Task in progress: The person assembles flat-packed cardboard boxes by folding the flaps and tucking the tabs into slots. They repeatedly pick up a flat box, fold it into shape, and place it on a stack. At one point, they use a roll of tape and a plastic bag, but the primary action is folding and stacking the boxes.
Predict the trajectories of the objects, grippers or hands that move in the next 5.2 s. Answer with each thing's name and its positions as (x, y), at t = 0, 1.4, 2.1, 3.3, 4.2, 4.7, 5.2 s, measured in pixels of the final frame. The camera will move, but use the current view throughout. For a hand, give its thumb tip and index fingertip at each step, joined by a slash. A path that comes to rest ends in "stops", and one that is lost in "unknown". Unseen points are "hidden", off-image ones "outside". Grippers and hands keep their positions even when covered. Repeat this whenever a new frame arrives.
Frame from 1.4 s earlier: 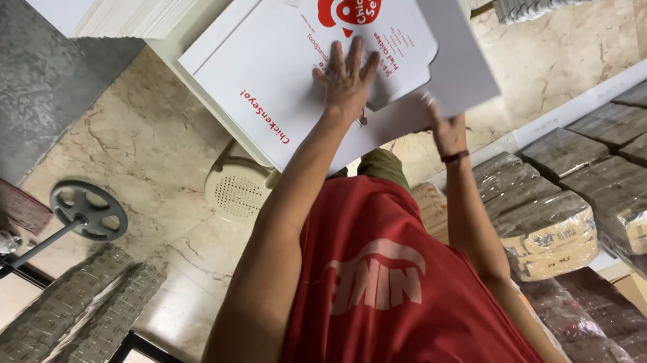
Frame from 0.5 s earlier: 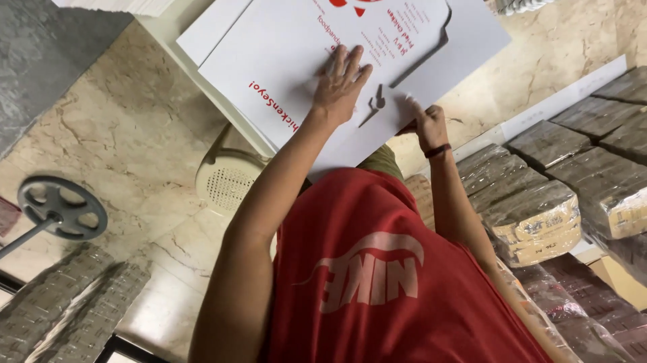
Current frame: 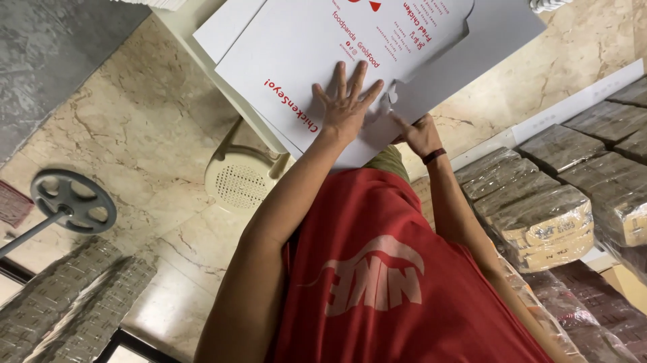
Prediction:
printed ChickenSeyo die-cut box blank: (346, 52) (346, 65) (356, 56) (379, 49) (333, 82) (334, 91) (333, 64)
white cardboard offcut frame: (430, 93) (420, 105) (438, 90) (455, 91) outside (298, 7) outside
left hand: (346, 118)/(382, 80) (321, 138)/(346, 96) (337, 126)/(371, 91) (325, 25)/outside (352, 144)/(351, 141) (293, 176)/(294, 177) (288, 166)/(258, 153)
right hand: (389, 114)/(390, 113) (351, 152)/(367, 165) (373, 158)/(388, 176) (397, 135)/(396, 135) outside (439, 82)/(449, 83) (435, 47)/(462, 50)

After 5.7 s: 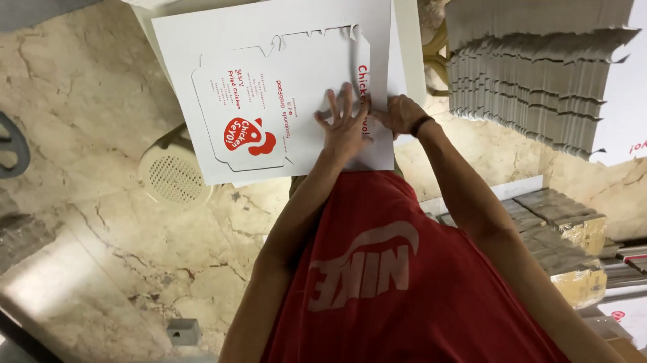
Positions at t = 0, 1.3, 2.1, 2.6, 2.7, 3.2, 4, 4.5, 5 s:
printed ChickenSeyo die-cut box blank: (281, 103) (281, 100) (282, 98) (284, 99) (287, 102) (287, 102) (308, 109) stops
white cardboard offcut frame: (273, 22) (273, 17) (261, 30) (246, 32) (247, 30) (251, 31) (244, 54) (244, 49) (251, 41)
left hand: (369, 143)/(370, 101) (360, 127)/(365, 90) (367, 135)/(364, 86) (357, 141)/(363, 91) (368, 144)/(364, 94) (356, 152)/(366, 103) (344, 163)/(339, 112) (319, 157)/(330, 116) (319, 154)/(330, 115)
right hand: (365, 119)/(390, 130) (360, 110)/(376, 106) (378, 155)/(385, 163) (376, 149)/(372, 163) (380, 144)/(374, 156) (354, 162)/(355, 174) (352, 154)/(344, 169) (333, 158)/(327, 176) (335, 158)/(342, 181)

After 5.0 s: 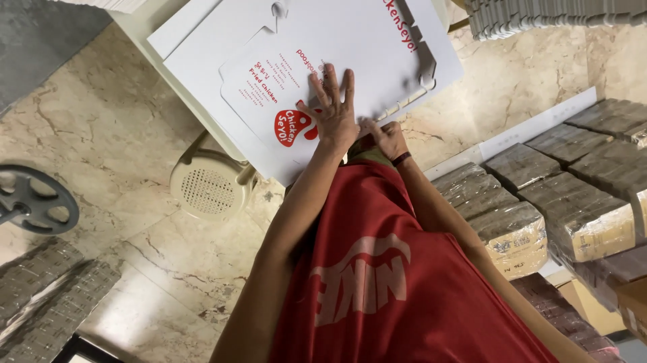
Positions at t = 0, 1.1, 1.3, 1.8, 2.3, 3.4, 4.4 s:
white cardboard offcut frame: (243, 12) outside outside outside outside outside outside
left hand: (346, 120)/(348, 70) (278, 154)/(241, 161) (276, 153)/(250, 158) (258, 150)/(225, 156) (276, 166)/(240, 173) outside (241, 103)/(179, 97)
right hand: (364, 119)/(378, 143) (420, 12)/outside outside outside (421, 1)/outside outside outside

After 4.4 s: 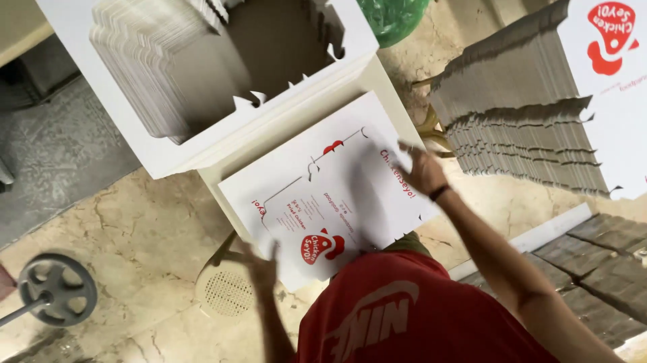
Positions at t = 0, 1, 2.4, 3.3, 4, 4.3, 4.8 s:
printed ChickenSeyo die-cut box blank: (342, 207) outside outside stops
left hand: (278, 242)/(232, 235) outside unknown
right hand: (393, 164)/(400, 141) outside outside outside outside outside outside

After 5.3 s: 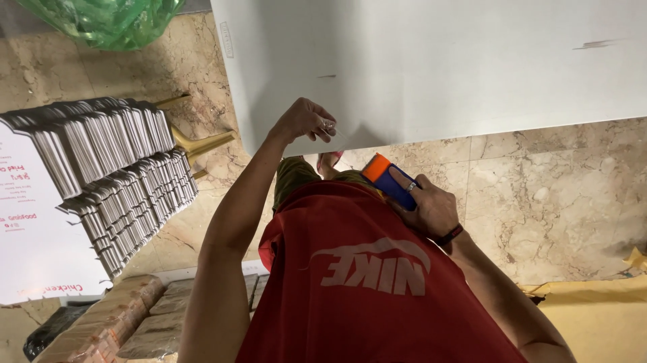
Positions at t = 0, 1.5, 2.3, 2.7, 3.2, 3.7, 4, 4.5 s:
strip of clear tape: (350, 144) (174, 351) outside outside outside outside outside outside
left hand: (332, 126)/(334, 122) outside outside outside outside outside outside outside
right hand: (392, 202)/(391, 171) (179, 353)/(186, 345) outside outside outside outside outside outside

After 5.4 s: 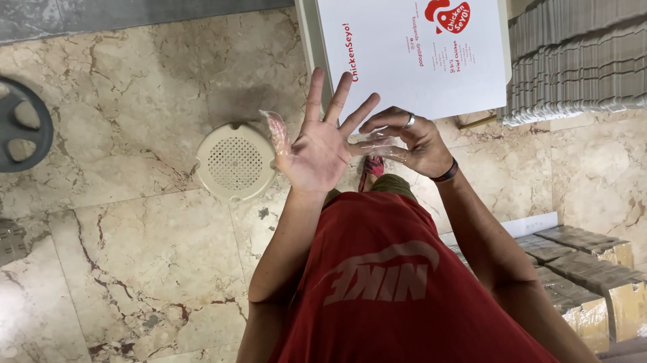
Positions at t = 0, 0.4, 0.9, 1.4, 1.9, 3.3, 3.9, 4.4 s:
strip of clear tape: (376, 148) (373, 154) (375, 167) (375, 140) (394, 116) (441, 44) hidden hidden
whole printed ChickenSeyo cardboard sheet: (412, 50) (412, 50) (412, 50) (412, 50) (412, 50) (412, 50) (412, 50) (398, 52)
left hand: (276, 156)/(321, 72) (280, 153)/(326, 78) (308, 130)/(359, 88) (294, 143)/(316, 80) (301, 121)/(338, 63) (386, 18)/(407, 8) (483, 61)/(489, 59) (360, 86)/(341, 72)
right hand: (379, 154)/(371, 125) (382, 151)/(372, 128) (382, 161)/(373, 158) (375, 164)/(378, 158) (387, 141)/(385, 140) (464, 65)/(459, 35) (453, 46)/(435, 55) (506, 75)/(510, 73)

